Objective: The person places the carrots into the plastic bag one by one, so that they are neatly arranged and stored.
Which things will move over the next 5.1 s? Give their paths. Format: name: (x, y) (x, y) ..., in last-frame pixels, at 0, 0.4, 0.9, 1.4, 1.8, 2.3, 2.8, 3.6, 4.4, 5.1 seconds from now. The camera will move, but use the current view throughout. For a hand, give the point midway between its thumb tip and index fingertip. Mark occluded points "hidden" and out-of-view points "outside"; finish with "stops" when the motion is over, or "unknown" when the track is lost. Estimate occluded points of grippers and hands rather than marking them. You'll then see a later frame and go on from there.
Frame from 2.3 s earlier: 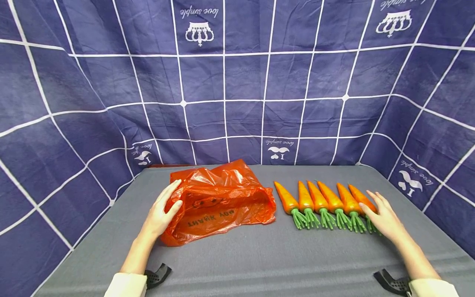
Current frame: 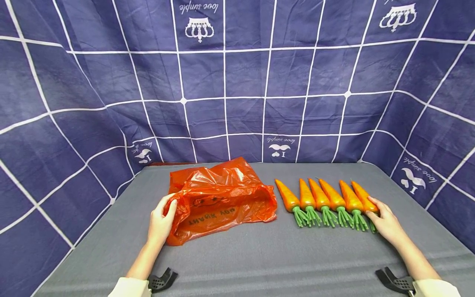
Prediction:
orange toy carrot with green leaves: (366, 201) (366, 201) (368, 204) (371, 198) (366, 195) (358, 193) (343, 192) (315, 204) (291, 221) (267, 232)
right hand: (370, 206) (371, 206) (371, 207) (374, 200) (370, 196) (361, 194) (346, 195) (316, 208) (291, 224) (266, 236)

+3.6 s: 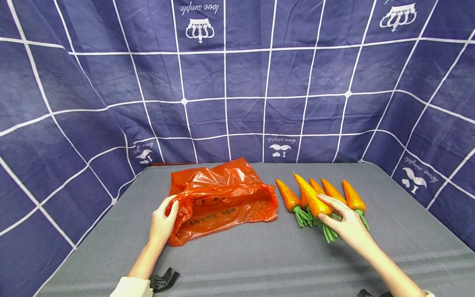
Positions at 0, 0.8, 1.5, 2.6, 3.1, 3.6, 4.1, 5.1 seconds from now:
orange toy carrot with green leaves: (316, 204) (292, 220) (269, 231) (227, 225) (213, 217) (204, 215) (196, 217) (195, 219)
right hand: (317, 208) (293, 224) (268, 236) (223, 228) (207, 220) (197, 216) (187, 218) (192, 219)

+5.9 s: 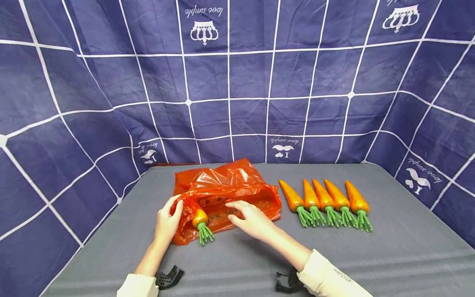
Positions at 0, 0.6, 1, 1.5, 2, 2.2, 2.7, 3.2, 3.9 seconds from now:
right hand: (223, 213) (248, 210) (266, 214) (290, 208) (317, 198) (329, 192) (346, 192) (354, 199) (357, 202)

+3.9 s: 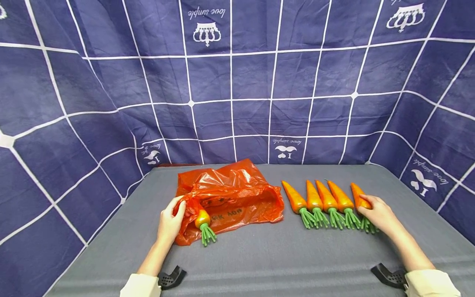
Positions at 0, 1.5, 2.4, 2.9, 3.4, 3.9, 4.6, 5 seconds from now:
orange toy carrot with green leaves: (361, 201) (336, 193) (299, 212) (282, 232) (278, 234) (270, 237) (245, 230) (244, 228)
right hand: (361, 204) (335, 195) (297, 218) (278, 237) (273, 242) (266, 244) (241, 236) (239, 234)

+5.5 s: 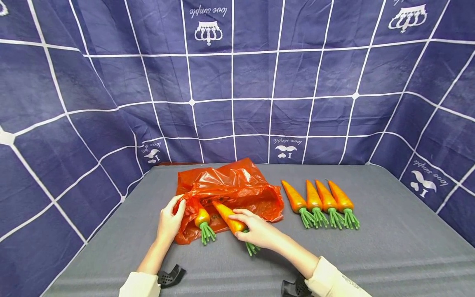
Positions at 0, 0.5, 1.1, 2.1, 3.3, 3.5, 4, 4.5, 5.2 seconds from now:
orange toy carrot with green leaves: (234, 222) (222, 216) (214, 212) stops
right hand: (228, 228) (216, 219) (206, 214) (206, 215) (256, 205) (266, 204) (294, 202) (317, 198) (342, 195)

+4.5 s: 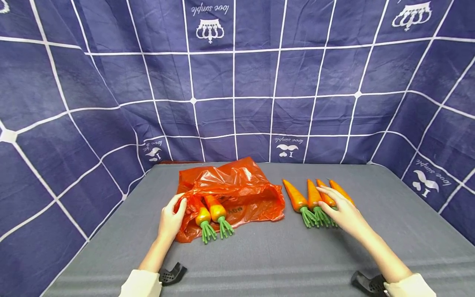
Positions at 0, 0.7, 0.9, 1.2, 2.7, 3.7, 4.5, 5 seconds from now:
orange toy carrot with green leaves: (344, 196) (344, 196) (344, 196) (344, 196) (345, 199) (337, 190) (309, 195) (295, 207)
right hand: (318, 198) (344, 195) (347, 192) (346, 194) (344, 201) (335, 192) (306, 201) (294, 213)

